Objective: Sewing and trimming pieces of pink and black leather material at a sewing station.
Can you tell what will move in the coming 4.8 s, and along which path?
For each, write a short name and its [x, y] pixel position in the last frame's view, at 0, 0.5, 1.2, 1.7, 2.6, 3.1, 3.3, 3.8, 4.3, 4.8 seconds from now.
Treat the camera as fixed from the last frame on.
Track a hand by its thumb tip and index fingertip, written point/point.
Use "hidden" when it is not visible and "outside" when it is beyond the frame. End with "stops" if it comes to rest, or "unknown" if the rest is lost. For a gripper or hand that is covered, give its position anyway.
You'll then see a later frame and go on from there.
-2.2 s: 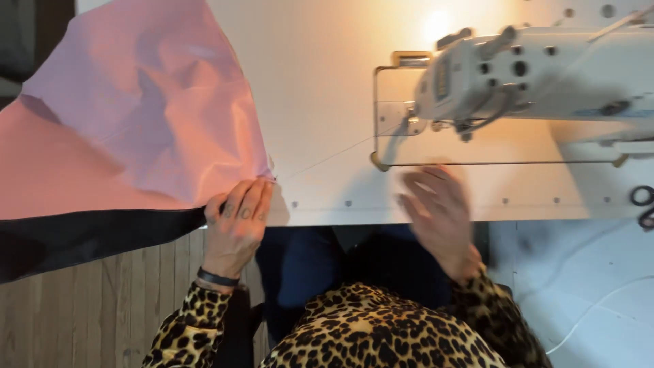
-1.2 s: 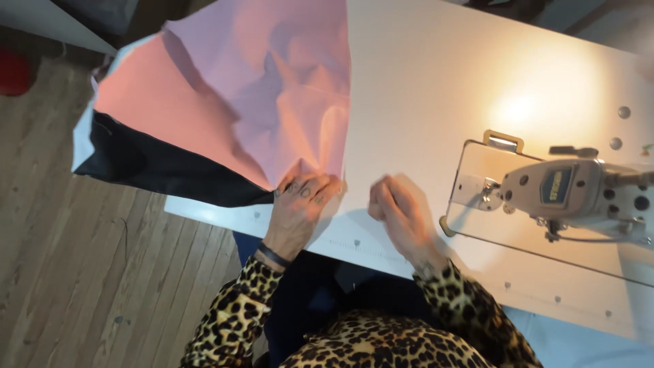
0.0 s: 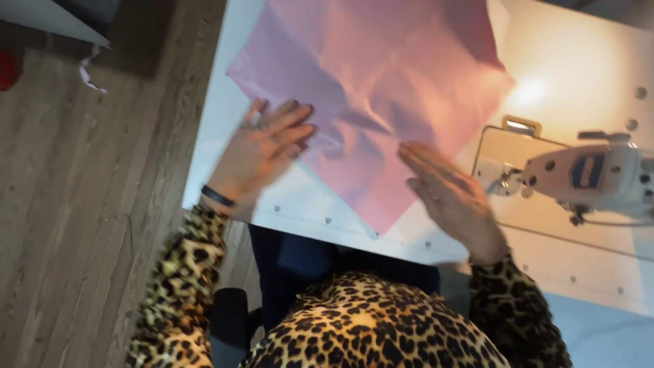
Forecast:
pink and black leather piece: [373, 92] [384, 97] [390, 100] stops
black-handled scissors: outside outside outside [629, 307] [438, 283] [368, 257] [368, 256] [367, 247] [368, 247] [326, 215]
left hand: [305, 156]/[318, 130] [295, 232]/[308, 210] [299, 222]/[301, 207] [299, 216]/[310, 219] [326, 234]/[332, 224] [323, 231]/[319, 228] [324, 232]/[320, 229] [326, 235]/[323, 229] [291, 233]/[289, 233] [289, 233]/[286, 232]
right hand: [400, 190]/[394, 156] [395, 180]/[389, 142] [517, 223]/[527, 209] outside [454, 310]/[433, 294] [383, 276]/[378, 275] [384, 277]/[385, 279] [386, 269]/[389, 269] [398, 259]/[409, 264] [357, 218]/[371, 231]

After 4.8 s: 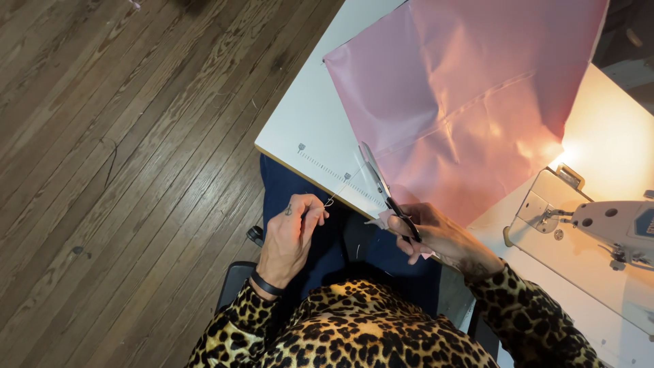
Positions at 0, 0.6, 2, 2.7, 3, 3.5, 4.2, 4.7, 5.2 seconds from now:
black-handled scissors: [390, 200] [388, 206] [384, 214] [383, 215] [378, 209] [376, 203] [371, 201] [362, 192] [361, 192]
left hand: [319, 208]/[316, 207] [217, 167]/[198, 139] [327, 99]/[333, 79] [331, 109]/[336, 89] [331, 110]/[337, 92] [331, 114]/[338, 96] [330, 117]/[338, 99] [328, 118]/[336, 102] [332, 122]/[330, 112]
right hand: [390, 217]/[389, 234] [388, 231]/[391, 241] [390, 243]/[397, 252] [392, 243]/[400, 255] [388, 238]/[390, 248] [385, 233]/[390, 244] [379, 230]/[391, 239] [375, 222]/[388, 228] [376, 226]/[379, 219]

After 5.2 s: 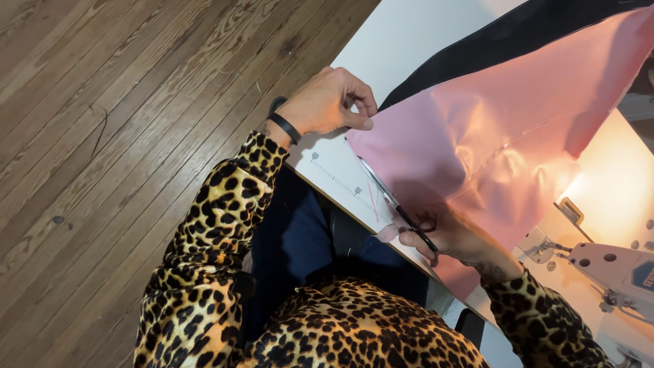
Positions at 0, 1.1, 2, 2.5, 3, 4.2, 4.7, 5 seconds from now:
pink and black leather piece: [498, 135] [500, 135] [502, 136] [427, 113] [350, 87] [527, 163] [484, 161] [461, 153]
black-handled scissors: [399, 208] [392, 199] [385, 199] [462, 279] [491, 290] [556, 321] [578, 310] [577, 300]
left hand: [370, 127]/[369, 117] [368, 131]/[365, 122] [373, 134]/[369, 125] [321, 6]/outside [477, 25]/[445, 15] [494, 224]/[497, 199] [479, 201]/[495, 151] [444, 148]/[455, 95]
right hand: [400, 238]/[401, 231] [391, 230]/[403, 230] [379, 232]/[383, 229] [458, 317]/[437, 288] [473, 320]/[462, 292] outside/[577, 353] [558, 356]/[631, 355] [560, 347]/[622, 348]

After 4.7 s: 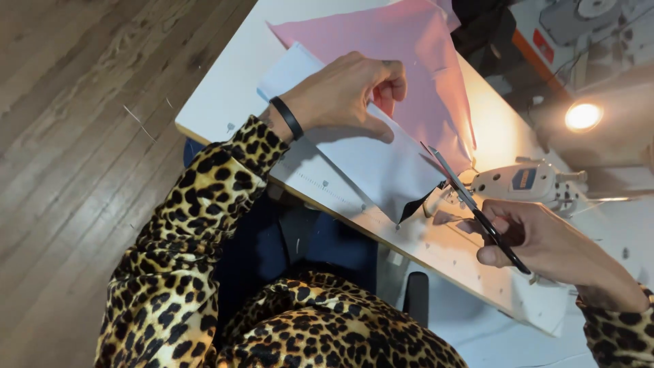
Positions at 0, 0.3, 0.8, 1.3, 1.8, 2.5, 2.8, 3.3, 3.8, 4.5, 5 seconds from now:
pink and black leather piece: [383, 107] [365, 105] [360, 107] [356, 109] [349, 114] [347, 117] [348, 117] [347, 116] [349, 114] [347, 77] [287, 59]
black-handled scissors: [476, 213] [474, 206] [480, 206] [469, 205] [470, 192] [453, 181] [460, 180] [461, 175] [435, 157] [521, 203] [449, 257]
left hand: [388, 140]/[389, 96] [351, 104]/[349, 56] [278, 79]/[259, 60] [274, 89]/[267, 71] [272, 95]/[266, 79] [275, 101]/[270, 85] [277, 101]/[271, 86] [278, 98]/[270, 84] [277, 99]/[272, 85] [274, 25]/[258, 12] [320, 114]/[313, 103]
right hand: [472, 252]/[515, 233] [472, 244]/[509, 231] [481, 244]/[500, 231] [468, 245]/[506, 233] [476, 231]/[524, 215] [463, 212]/[502, 200] [469, 212]/[477, 204] [467, 223]/[491, 207] [440, 203]/[484, 191] [497, 243]/[489, 219] [434, 280]/[451, 282]

